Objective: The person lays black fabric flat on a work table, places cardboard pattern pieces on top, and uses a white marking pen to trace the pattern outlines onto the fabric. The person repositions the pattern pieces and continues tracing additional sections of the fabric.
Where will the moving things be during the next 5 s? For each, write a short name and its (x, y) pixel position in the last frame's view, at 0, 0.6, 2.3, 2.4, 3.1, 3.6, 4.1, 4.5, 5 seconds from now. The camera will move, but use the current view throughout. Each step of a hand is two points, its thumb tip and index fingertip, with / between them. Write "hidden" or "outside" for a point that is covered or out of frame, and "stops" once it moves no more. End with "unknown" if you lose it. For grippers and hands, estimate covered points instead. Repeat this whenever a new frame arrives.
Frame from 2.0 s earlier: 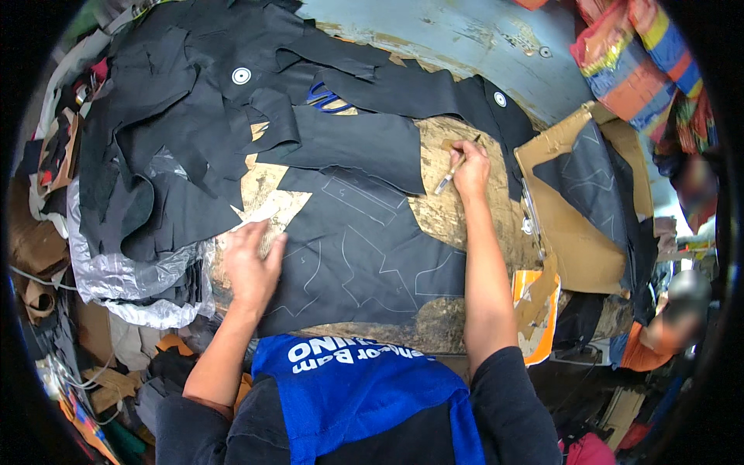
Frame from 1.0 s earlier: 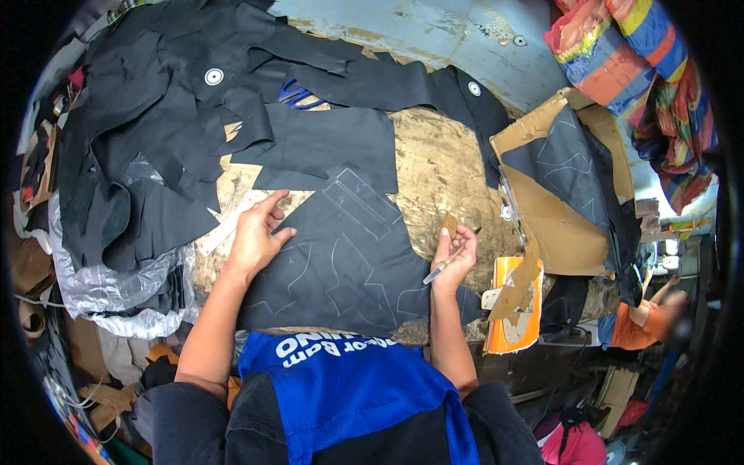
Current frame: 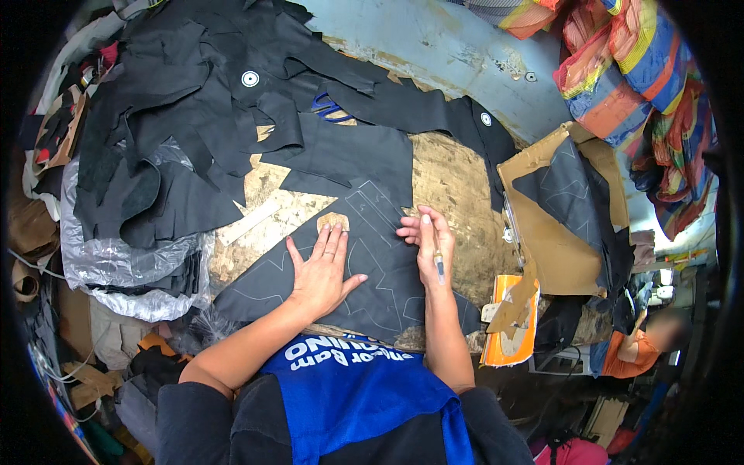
white marking pen: (438, 256) (430, 271) (460, 268) (464, 268) (342, 217) (331, 215) (372, 190) (385, 186) (399, 202)
small rounded cardboard pattern: (332, 222) (331, 224) (457, 241) stops
rectangular cardboard strip pattern: (246, 223) (246, 223) (319, 232) (319, 232) (316, 228) (319, 229) stops
left hand: (365, 277)/(343, 232) (358, 272)/(341, 233) (371, 282)/(354, 243) (371, 282)/(355, 242) (371, 277)/(363, 238) (369, 270)/(364, 238) (370, 276)/(353, 234) (359, 268)/(347, 235) (348, 203)/(343, 214)
right hand: (426, 213)/(417, 206) (399, 227)/(402, 218) (468, 243)/(472, 241) (471, 242)/(475, 239) (309, 241)/(310, 234) (298, 236)/(303, 236) (339, 205)/(342, 205) (354, 195)/(358, 196) (364, 206)/(368, 207)

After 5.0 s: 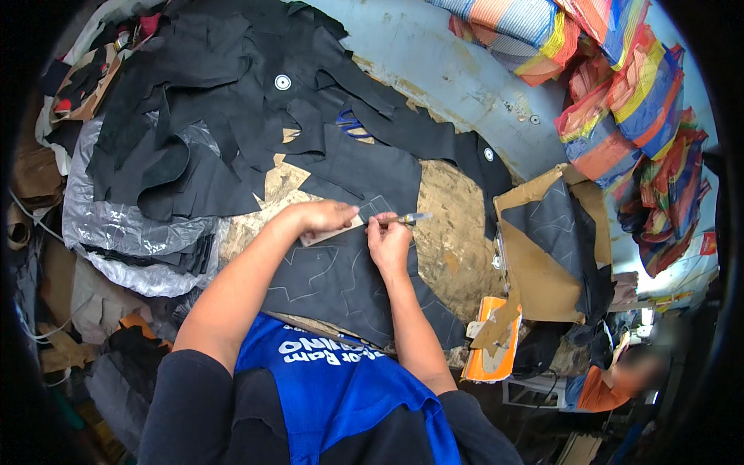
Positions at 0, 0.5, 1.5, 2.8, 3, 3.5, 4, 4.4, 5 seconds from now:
white marking pen: (403, 219) (331, 227) (361, 243) (443, 299) (446, 301) (473, 271) (467, 265) (463, 266) (445, 281)
tapered black fabric piece with traced outlines: (343, 273) (343, 273) (343, 273) (350, 248) (350, 246) (360, 225) (361, 224) (359, 223) (367, 227)
rectangular cardboard strip pattern: (334, 230) (327, 229) (282, 214) (274, 228) (271, 229) (309, 207) (277, 251) (277, 257) (265, 256)
left hand: (358, 212)/(349, 223) (352, 194)/(341, 208) (272, 229)/(264, 218) (257, 230)/(250, 225) (254, 231)/(249, 227) (296, 210)/(290, 204) (264, 249)/(260, 242) (261, 255)/(256, 248) (248, 254)/(240, 249)
right hand: (371, 218)/(374, 220) (337, 230)/(341, 227) (327, 235)/(327, 235) (440, 264)/(442, 262) (443, 266)/(445, 263) (469, 235)/(467, 236) (462, 234)/(463, 236) (459, 235)/(460, 236) (443, 246)/(445, 247)

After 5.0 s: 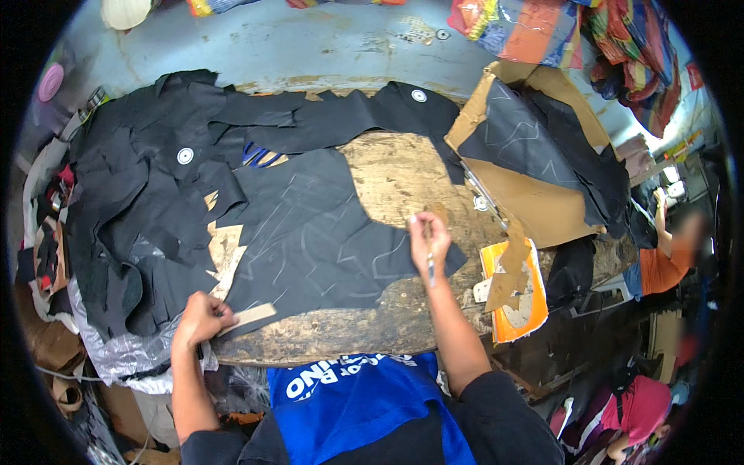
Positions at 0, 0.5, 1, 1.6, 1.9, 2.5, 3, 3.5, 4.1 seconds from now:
white marking pen: (429, 253) (413, 278) (443, 240) (442, 252) (429, 272) (402, 283) (412, 256) (390, 250) (425, 258)
tapered black fabric piece with traced outlines: (316, 246) (312, 276) stops
small rounded cardboard pattern: (437, 212) (437, 212) (440, 212) (402, 220) (390, 243) (366, 272) (367, 271) (364, 273) (372, 268)
rectangular cardboard strip pattern: (248, 316) (222, 306) (239, 258) (233, 262) stops
left hand: (234, 322)/(226, 320) (209, 312)/(206, 309) (226, 271)/(213, 259) (376, 334)/(372, 296) (363, 344)/(363, 303) (403, 332)/(398, 293) (410, 328)/(396, 287) (410, 328)/(392, 285) (401, 319)/(388, 277)
right hand: (410, 219)/(413, 219) (397, 247)/(402, 245) (441, 225)/(450, 218) (411, 226)/(422, 215) (400, 250)/(409, 240) (383, 262)/(378, 257) (374, 270)/(373, 265) (361, 265)/(365, 262) (391, 262)/(395, 262)

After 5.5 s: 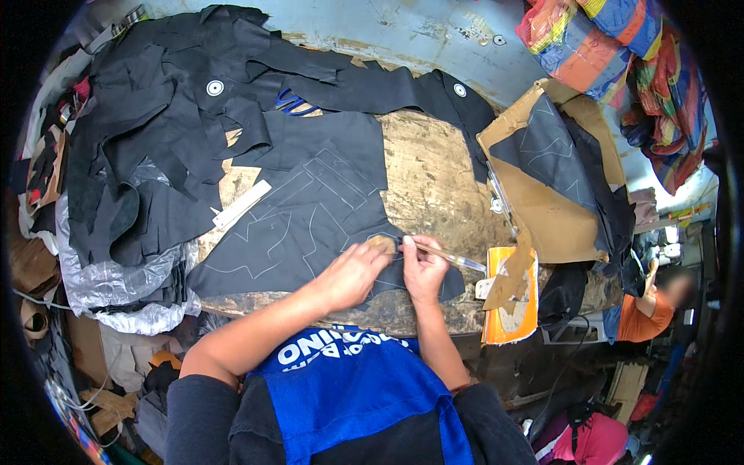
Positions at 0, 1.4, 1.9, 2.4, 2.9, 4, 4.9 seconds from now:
white marking pen: (448, 256) (486, 206) (490, 210) (383, 207) (270, 231) (297, 284) (270, 228)
tapered black fabric piece with traced outlines: (314, 229) (351, 208) stops
small rounded cardboard pattern: (381, 244) (278, 254) (255, 258) (259, 259) stops
left hand: (370, 275)/(386, 257) (302, 309)/(288, 267) (285, 309)/(264, 262) (298, 309)/(270, 265) (300, 304)/(273, 272) (294, 305)/(272, 266) (300, 311)/(279, 276)
right hand: (405, 240)/(408, 243) (479, 192)/(471, 195) (477, 192)/(471, 196) (336, 207)/(337, 200) (247, 260)/(253, 257) (274, 270)/(276, 265) (245, 255)/(253, 256)

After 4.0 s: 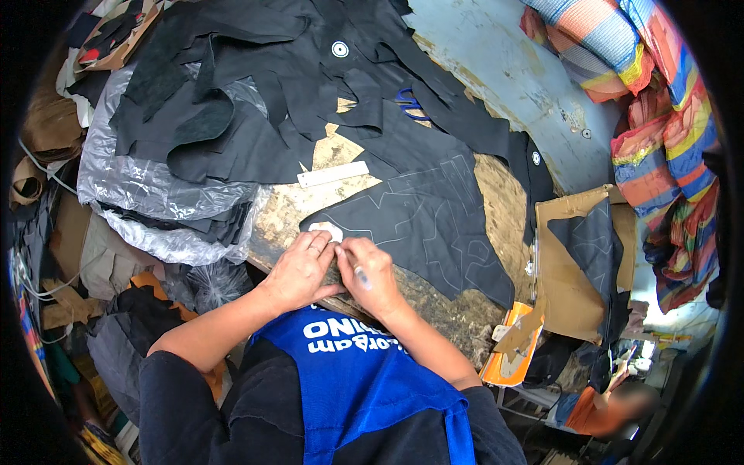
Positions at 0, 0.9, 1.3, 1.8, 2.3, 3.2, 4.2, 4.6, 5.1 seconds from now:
white marking pen: (358, 271) (355, 209) (376, 224) (379, 252) (357, 250) (375, 241) (316, 284) (482, 327) (575, 283)
small rounded cardboard pattern: (325, 231) (324, 236) (327, 234) (333, 234) (320, 234) hidden hidden (478, 288) (488, 304)
rectangular cardboard strip pattern: (334, 173) (334, 173) (334, 173) (334, 173) (334, 173) (334, 173) (334, 173) (336, 170) (362, 200)
left hand: (340, 289)/(334, 244) (341, 296)/(332, 255) (340, 296)/(333, 248) (322, 283)/(337, 209) (315, 275)/(333, 192) (323, 280)/(321, 267) (299, 246)/(299, 227) (315, 179)/(315, 159) (342, 209)/(334, 203)
right hand: (340, 249)/(345, 245) (318, 223)/(323, 227) (341, 224)/(344, 224) (334, 249)/(338, 246) (316, 246)/(320, 240) (338, 234)/(341, 233) (319, 267)/(320, 254) (486, 298)/(500, 294) (573, 279)/(592, 271)

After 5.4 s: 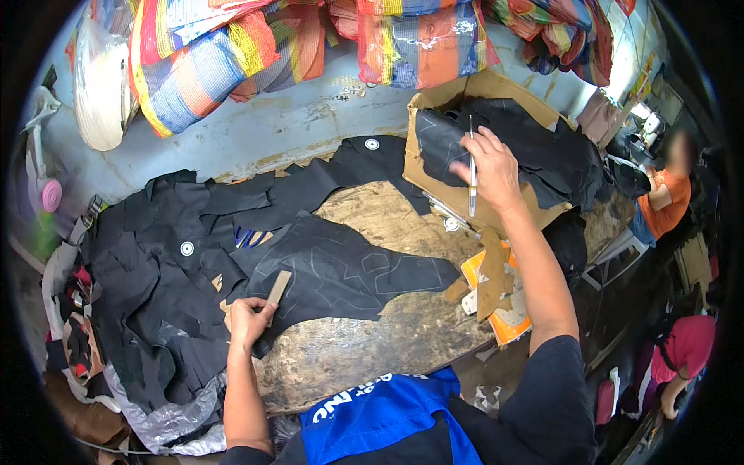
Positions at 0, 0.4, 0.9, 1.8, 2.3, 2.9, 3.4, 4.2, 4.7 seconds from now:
white marking pen: (472, 174) (502, 178) (347, 333) (400, 287) (402, 334) (365, 310) (373, 282) (536, 162) (582, 111)
rectangular cardboard strip pattern: (277, 293) (247, 312) (230, 312) (257, 308) (241, 356) (236, 344) (232, 336) (254, 315) (252, 314)
wide black fabric piece with traced outlines: (444, 142) (450, 138) (396, 194) (320, 275) (310, 321) (304, 331) (309, 319) (323, 303) (323, 303)
folded black fabric piece with traced outlines: hidden hidden (515, 133) (515, 133) (515, 133) (515, 133) (515, 133) (516, 132) (519, 109)
left hand: (276, 309)/(272, 310) (251, 322)/(252, 322) (234, 323)/(235, 324) (256, 315)/(254, 321) (242, 367)/(236, 368) (236, 359)/(230, 356) (234, 351)/(229, 349) (250, 329)/(245, 325) (252, 328)/(247, 325)
right hand: (470, 162)/(462, 144) (491, 155)/(487, 135) (336, 274)/(324, 248) (396, 282)/(406, 270) (391, 327)/(402, 312) (360, 296)/(365, 283) (361, 271)/(364, 261) (519, 170)/(528, 140) (539, 89)/(540, 76)

